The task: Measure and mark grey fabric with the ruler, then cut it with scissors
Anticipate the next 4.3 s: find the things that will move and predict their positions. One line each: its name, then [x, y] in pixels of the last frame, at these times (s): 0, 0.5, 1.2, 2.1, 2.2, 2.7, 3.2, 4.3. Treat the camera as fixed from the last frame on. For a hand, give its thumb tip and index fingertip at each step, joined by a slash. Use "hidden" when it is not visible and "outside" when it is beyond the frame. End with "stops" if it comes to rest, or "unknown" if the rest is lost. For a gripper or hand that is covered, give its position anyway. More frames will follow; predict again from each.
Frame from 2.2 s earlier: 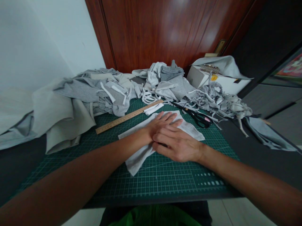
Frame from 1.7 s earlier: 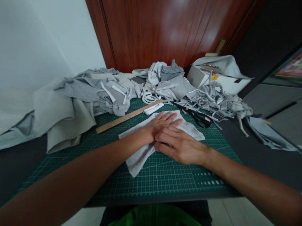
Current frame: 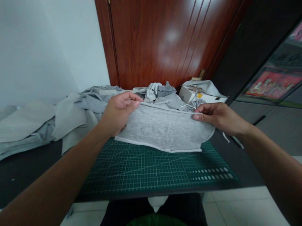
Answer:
grey fabric piece with curled edges: [165, 129] [164, 153] [156, 147] [150, 140] stops
wooden ruler: [133, 124] [133, 124] [133, 124] [133, 124] [133, 124] [133, 124] [131, 126] [209, 152]
left hand: [141, 104]/[142, 103] [148, 126]/[153, 124] [171, 151]/[175, 141] [179, 148]/[178, 132] [179, 152]/[178, 132] [182, 163]/[180, 133] [188, 161]/[181, 133] [186, 162]/[180, 133]
right hand: [193, 117]/[196, 119] [178, 129]/[175, 126] [178, 159]/[178, 158] [176, 164]/[173, 164] [178, 164]/[176, 166] [176, 154]/[175, 156] [145, 119]/[141, 121] [200, 149]/[194, 137]

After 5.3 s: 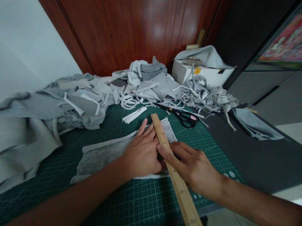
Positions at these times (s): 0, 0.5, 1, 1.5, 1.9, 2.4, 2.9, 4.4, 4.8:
grey fabric piece with curled edges: [124, 152] [124, 152] [124, 152] [124, 152] [124, 152] [124, 152] [124, 152] [115, 145] [116, 145]
wooden ruler: [175, 171] [172, 169] [168, 168] [168, 166] [170, 166] [171, 166] [164, 165] [151, 168] [152, 168]
left hand: [167, 159]/[168, 138] [160, 153]/[165, 135] [156, 149]/[165, 131] [159, 137]/[166, 128] [159, 134]/[163, 123] [159, 136]/[169, 132] [158, 136]/[165, 125] [156, 146]/[160, 128] [157, 145]/[161, 127]
right hand: [170, 162]/[157, 146] [172, 164]/[160, 147] [174, 168]/[160, 151] [174, 166]/[159, 149] [175, 161]/[161, 140] [176, 162]/[162, 137] [166, 167]/[159, 137] [163, 134]/[165, 138] [162, 138]/[166, 143]

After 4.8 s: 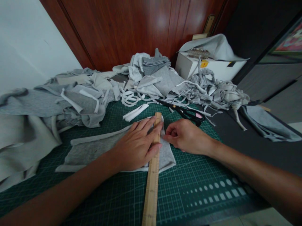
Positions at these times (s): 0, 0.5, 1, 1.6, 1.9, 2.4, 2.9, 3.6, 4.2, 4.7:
grey fabric piece with curled edges: [116, 144] [120, 147] [118, 145] [118, 145] [118, 145] [118, 145] [120, 140] [122, 139] stops
wooden ruler: [153, 169] [158, 166] [158, 165] [156, 164] [156, 163] [156, 163] [156, 164] [161, 166] [168, 170] [171, 170]
left hand: [159, 145]/[163, 125] [164, 145]/[165, 124] [171, 176]/[163, 126] [160, 147]/[162, 128] [160, 147]/[163, 131] [159, 147]/[162, 130] [158, 178]/[162, 129] [164, 168]/[166, 133] [170, 168]/[169, 133] [173, 168]/[170, 133]
right hand: [165, 137]/[169, 143] [175, 146]/[177, 152] [160, 148]/[157, 122] [159, 161]/[156, 119] [159, 162]/[158, 129] [169, 174]/[158, 129] [173, 179]/[157, 126] [173, 182]/[158, 122] [178, 179]/[160, 117] unknown

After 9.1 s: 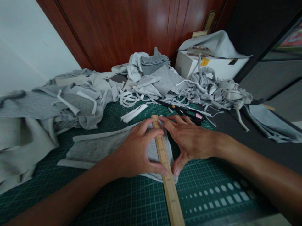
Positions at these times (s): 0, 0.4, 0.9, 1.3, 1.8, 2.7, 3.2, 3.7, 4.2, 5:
black scissors: [179, 110] [179, 110] [179, 110] [179, 110] [181, 109] [170, 113] stops
pink tailor's chalk: [199, 116] [199, 116] [199, 116] [199, 115] [195, 106] [180, 110] [166, 114] [162, 123] [163, 118] [163, 118]
right hand: [173, 176]/[154, 125] [172, 176]/[157, 120] [175, 155]/[164, 117] [200, 114]/[196, 117] [197, 103]/[191, 104] [195, 109]/[199, 110] [164, 110]/[167, 113] [157, 121]/[162, 121] [160, 116]/[166, 115] [159, 117]/[165, 118]

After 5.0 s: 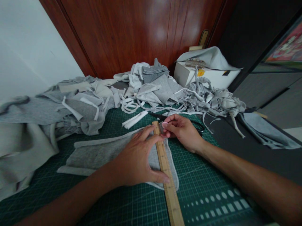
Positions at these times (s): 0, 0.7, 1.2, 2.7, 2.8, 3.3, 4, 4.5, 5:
wooden ruler: [166, 174] [166, 174] [168, 178] [168, 181] [168, 182] [169, 183] [169, 184] stops
pink tailor's chalk: [164, 125] [160, 122] [162, 128] [164, 137] [163, 135] [163, 140] [176, 178] [167, 144] [169, 154]
left hand: [169, 186]/[168, 139] [168, 186]/[163, 144] [169, 187]/[163, 141] [170, 187]/[163, 144] stops
right hand: [160, 124]/[166, 124] [158, 123]/[161, 120] [163, 128]/[162, 127] [166, 135]/[164, 136] [165, 134]/[164, 135] [167, 139]/[166, 141] [176, 174]/[179, 181] [168, 142]/[167, 144] [172, 153]/[171, 156]

